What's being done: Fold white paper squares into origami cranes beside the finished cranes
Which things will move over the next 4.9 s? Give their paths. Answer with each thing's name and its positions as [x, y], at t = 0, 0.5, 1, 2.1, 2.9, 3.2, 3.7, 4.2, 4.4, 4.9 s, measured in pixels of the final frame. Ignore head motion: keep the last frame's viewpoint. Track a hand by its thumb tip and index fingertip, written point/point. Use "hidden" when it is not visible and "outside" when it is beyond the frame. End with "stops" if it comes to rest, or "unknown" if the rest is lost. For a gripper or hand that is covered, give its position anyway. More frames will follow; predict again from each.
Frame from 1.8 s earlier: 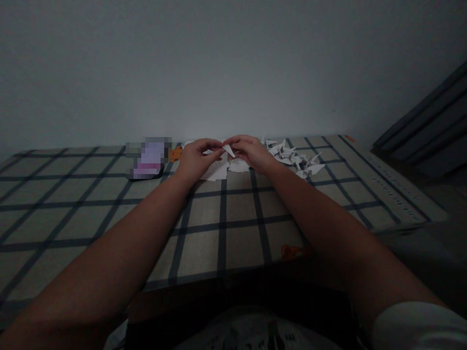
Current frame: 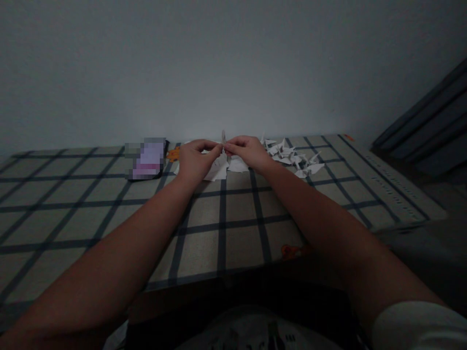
left hand: [221, 147]/[220, 149] [223, 150]/[221, 136] [223, 148]/[220, 138] [225, 151]/[221, 153] [226, 155]/[223, 158] [227, 155]/[221, 159] [224, 145]/[219, 150] stops

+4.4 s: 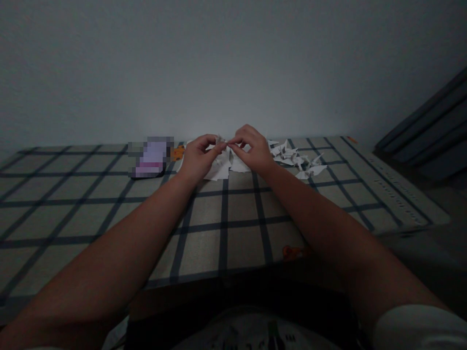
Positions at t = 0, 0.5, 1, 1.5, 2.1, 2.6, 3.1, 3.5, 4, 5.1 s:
white origami crane: [223, 146] [222, 145] [224, 144] [227, 146] [228, 148] [225, 141] [228, 144] [227, 140] [228, 139] [236, 143]
left hand: [227, 146]/[222, 147] [229, 147]/[223, 147] [227, 148]/[223, 141] [225, 145]/[223, 143] [229, 148]/[227, 148] [216, 135]/[216, 143] [225, 144]/[219, 151] [219, 138]/[219, 143] [219, 140]/[218, 142] [222, 145]/[220, 139]
right hand: [228, 145]/[229, 147] [227, 145]/[228, 145] [228, 146]/[229, 147] [227, 142]/[229, 146] [230, 146]/[230, 146] [234, 137]/[237, 137] [226, 146]/[230, 143] [234, 135]/[238, 141] [236, 135]/[236, 139] [248, 135]/[247, 130]

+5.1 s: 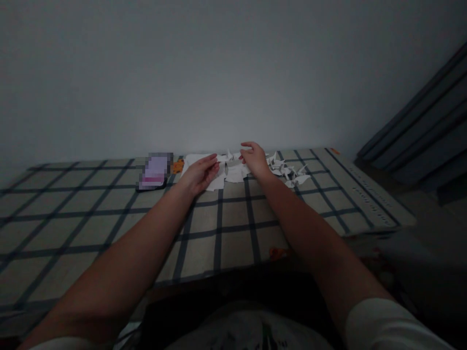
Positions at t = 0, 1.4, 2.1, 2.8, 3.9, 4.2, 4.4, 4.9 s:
white printed paper sheet: [204, 172] [204, 172] [203, 169] [206, 170] [197, 158] [195, 159] [197, 164] [198, 164]
left hand: [218, 160]/[216, 156] [250, 173]/[252, 170] [202, 181]/[205, 179] [198, 165]/[200, 170] [195, 159]/[203, 157] [202, 163]/[202, 158] stops
right hand: [241, 151]/[240, 146] [274, 162]/[271, 162] [207, 183]/[209, 175] [217, 165]/[219, 166] [210, 166]/[211, 169] [209, 166]/[212, 167] stops

